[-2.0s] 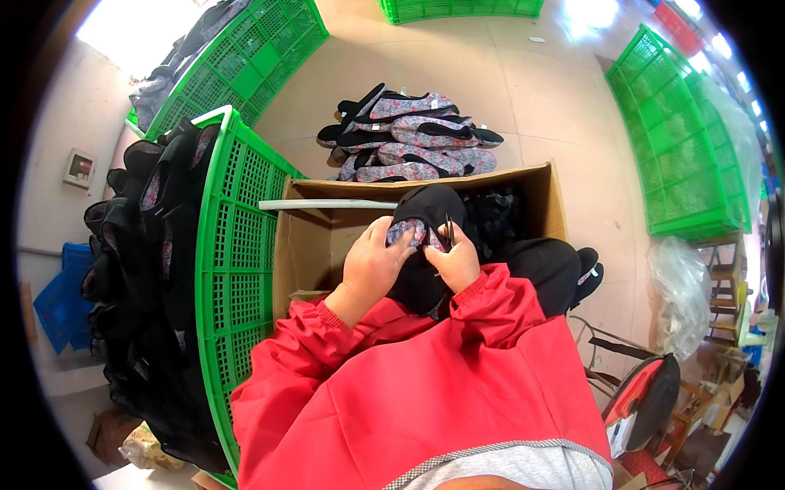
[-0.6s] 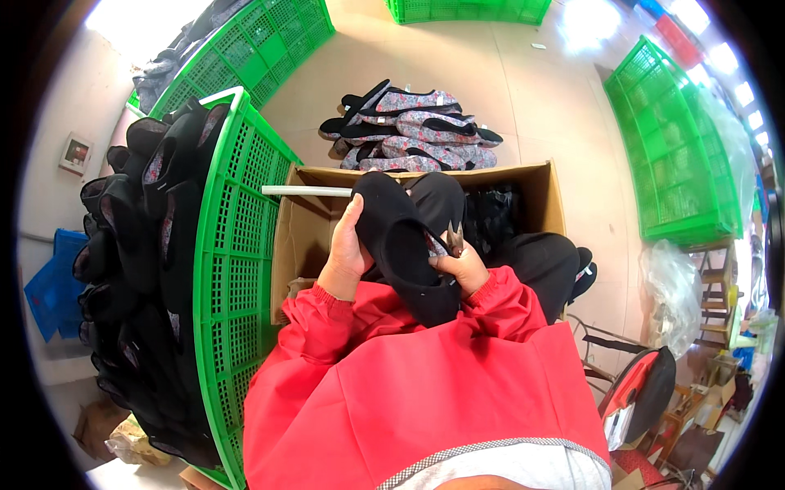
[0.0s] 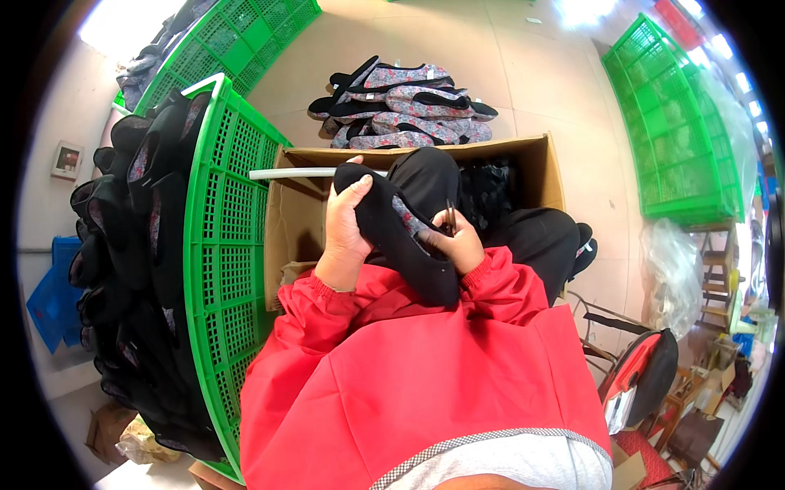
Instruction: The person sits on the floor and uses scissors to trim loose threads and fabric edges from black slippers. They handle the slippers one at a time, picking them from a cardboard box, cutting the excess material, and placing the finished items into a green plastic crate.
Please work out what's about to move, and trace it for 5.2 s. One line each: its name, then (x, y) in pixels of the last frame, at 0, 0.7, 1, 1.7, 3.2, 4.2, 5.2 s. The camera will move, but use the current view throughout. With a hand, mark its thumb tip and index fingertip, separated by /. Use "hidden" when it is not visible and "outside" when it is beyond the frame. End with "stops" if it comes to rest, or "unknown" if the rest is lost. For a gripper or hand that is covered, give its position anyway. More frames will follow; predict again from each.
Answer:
black slipper with floral lining: (397, 235) (407, 228) (442, 216) (391, 212) hidden hidden hidden
small metal thread snips: (450, 220) (486, 210) (531, 193) (522, 193) (487, 221) stops
left hand: (369, 182)/(362, 160) (334, 173)/(337, 175) (371, 178)/(374, 183) (360, 218)/(341, 191) (338, 145)/(348, 116) (460, 247)/(453, 209) (430, 246)/(436, 246)
right hand: (423, 235)/(432, 227) (460, 213)/(459, 209) (506, 190)/(501, 189) (508, 187)/(501, 183) (478, 217)/(473, 216) stops

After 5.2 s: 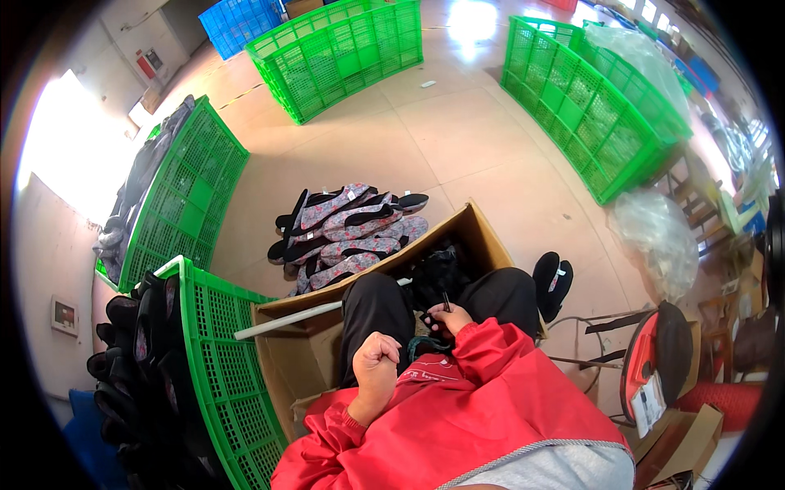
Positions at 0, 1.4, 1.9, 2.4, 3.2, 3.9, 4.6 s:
small metal thread snips: (445, 305) (367, 382) (365, 389) hidden hidden hidden hidden
left hand: (392, 358)/(394, 359) (311, 345)/(306, 333) (321, 345)/(317, 336) (368, 367)/(352, 333) (407, 395)/(413, 358) (414, 388)/(425, 354) (407, 394)/(419, 363)
right hand: (434, 312)/(430, 310) (386, 398)/(358, 368) (386, 391)/(361, 376) (375, 383)/(360, 362) (406, 406)/(396, 401) (404, 401)/(390, 396) (406, 407)/(391, 402)

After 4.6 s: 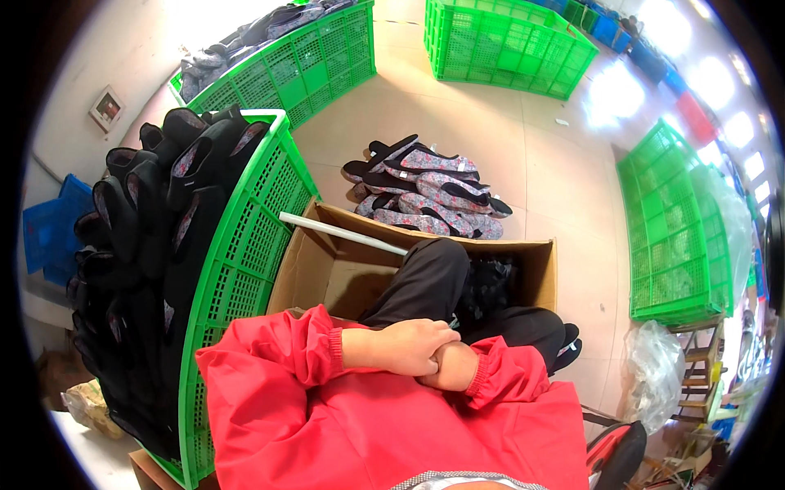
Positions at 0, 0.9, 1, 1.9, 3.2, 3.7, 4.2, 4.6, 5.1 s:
small metal thread snips: hidden hidden hidden (479, 323) (496, 314) (474, 327) (474, 330) (477, 331) (461, 329)
black slipper with floral lining and white tag: (411, 222) (411, 222) (411, 222) (421, 219) (447, 273) (397, 325) (413, 326) (411, 327) (405, 327)
left hand: (428, 363)/(455, 343) (411, 292)/(421, 265) (384, 294)/(400, 283) (397, 217)/(395, 222) (412, 302)/(427, 286) (397, 360)/(417, 346) (432, 328)/(429, 322) (435, 327)/(434, 325) (440, 323)/(440, 321)
right hand: (421, 375)/(409, 362) (403, 355)/(397, 337) (401, 355)/(397, 335) (474, 333)/(472, 321) (487, 324)/(490, 313) (452, 329)/(459, 325) (453, 335)/(459, 332) (493, 322)/(482, 323) (465, 334)/(468, 330)

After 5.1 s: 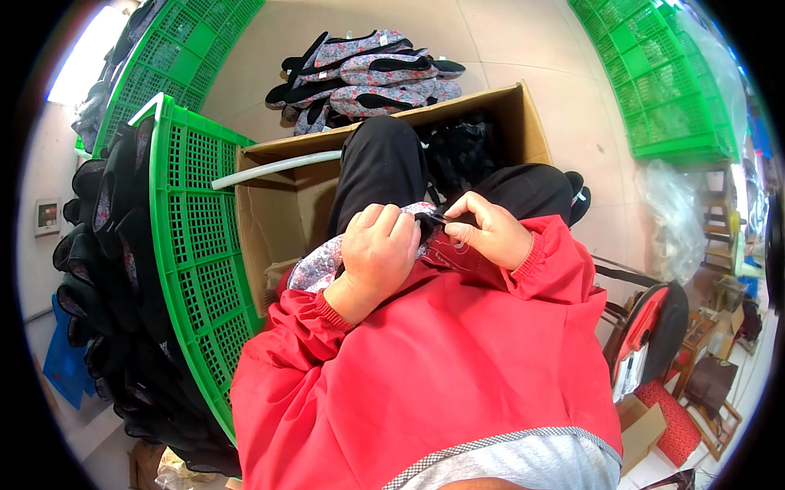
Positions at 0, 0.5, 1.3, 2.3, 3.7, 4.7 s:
small metal thread snips: (442, 220) (438, 221) (443, 217) (424, 230) (424, 228) (455, 203)
black slipper with floral lining and white tag: (365, 249) (365, 248) (379, 246) (383, 241) (381, 233) (372, 249)
left hand: (411, 224)/(410, 221) (413, 225)/(412, 223) (397, 200)/(407, 187) (399, 207)/(405, 192) (407, 219)/(410, 206) (412, 202)/(421, 195)
right hand: (448, 226)/(452, 218) (440, 229)/(448, 222) (447, 219)/(447, 212) (425, 241)/(427, 233) (422, 241)/(430, 228) (443, 209)/(444, 201)

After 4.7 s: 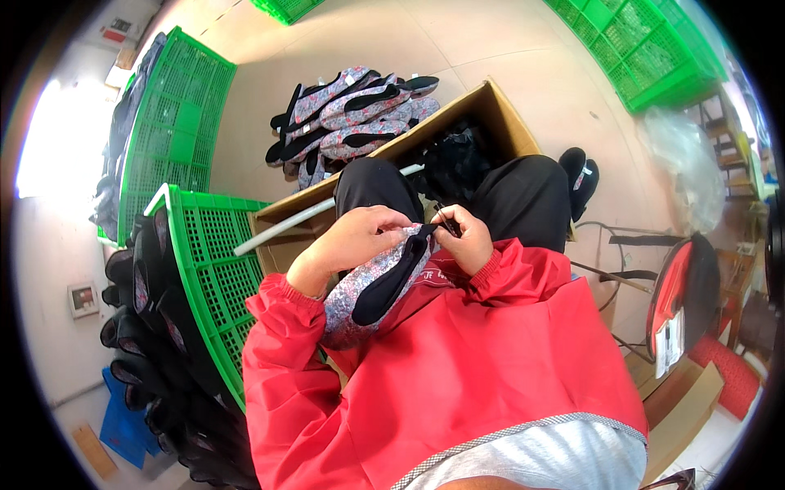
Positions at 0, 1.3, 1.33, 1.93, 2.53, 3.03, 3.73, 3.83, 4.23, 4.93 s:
small metal thread snips: (448, 222) (442, 223) (442, 223) (437, 221) (438, 221) (457, 213) (432, 217) (433, 210) (441, 141) (412, 202)
black slipper with floral lining and white tag: (378, 284) (395, 278) (395, 278) (397, 277) (397, 276) (398, 277) (391, 284) (393, 277) (423, 231) (417, 260)
left hand: (400, 235)/(409, 225) (424, 207)/(424, 211) (424, 207)/(424, 211) (428, 207)/(427, 212) (427, 204)/(428, 210) (413, 214)/(418, 194) (407, 223)/(410, 210) (403, 213)/(407, 195) (407, 188)/(405, 142) (382, 225)/(387, 191)
right hand: (437, 231)/(437, 222) (446, 227)/(447, 230) (445, 226)/(446, 229) (442, 223)/(443, 225) (444, 222)/(446, 225) (467, 218)/(457, 220) (418, 233)/(436, 216) (421, 226)/(437, 204) (431, 167)/(436, 134) (427, 212)/(400, 195)

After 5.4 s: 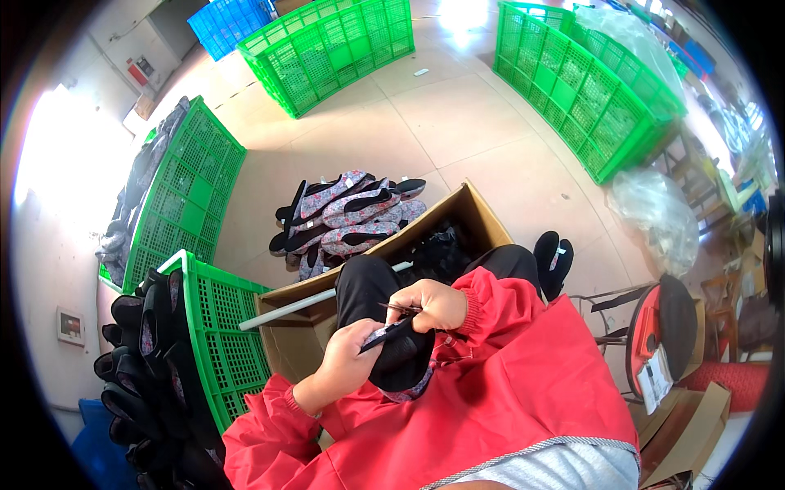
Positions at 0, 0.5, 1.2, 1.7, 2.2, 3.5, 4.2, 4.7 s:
small metal thread snips: (400, 309) (410, 298) (401, 309) (412, 317) (415, 329) stops
black slipper with floral lining and white tag: (402, 353) (417, 360) (339, 319) (372, 319) (375, 322) (373, 336) stops
left hand: (381, 346)/(386, 332) (397, 343)/(426, 336) (312, 331)/(318, 296) (378, 320)/(363, 306) (377, 322)/(364, 292) (369, 301)/(366, 299) (376, 306)/(373, 298) (373, 311)/(371, 308)
right hand: (417, 327)/(393, 328) (405, 327)/(394, 316) (394, 333)/(377, 303) (394, 338)/(393, 327) (397, 339)/(415, 340) (390, 340)/(408, 339) stops

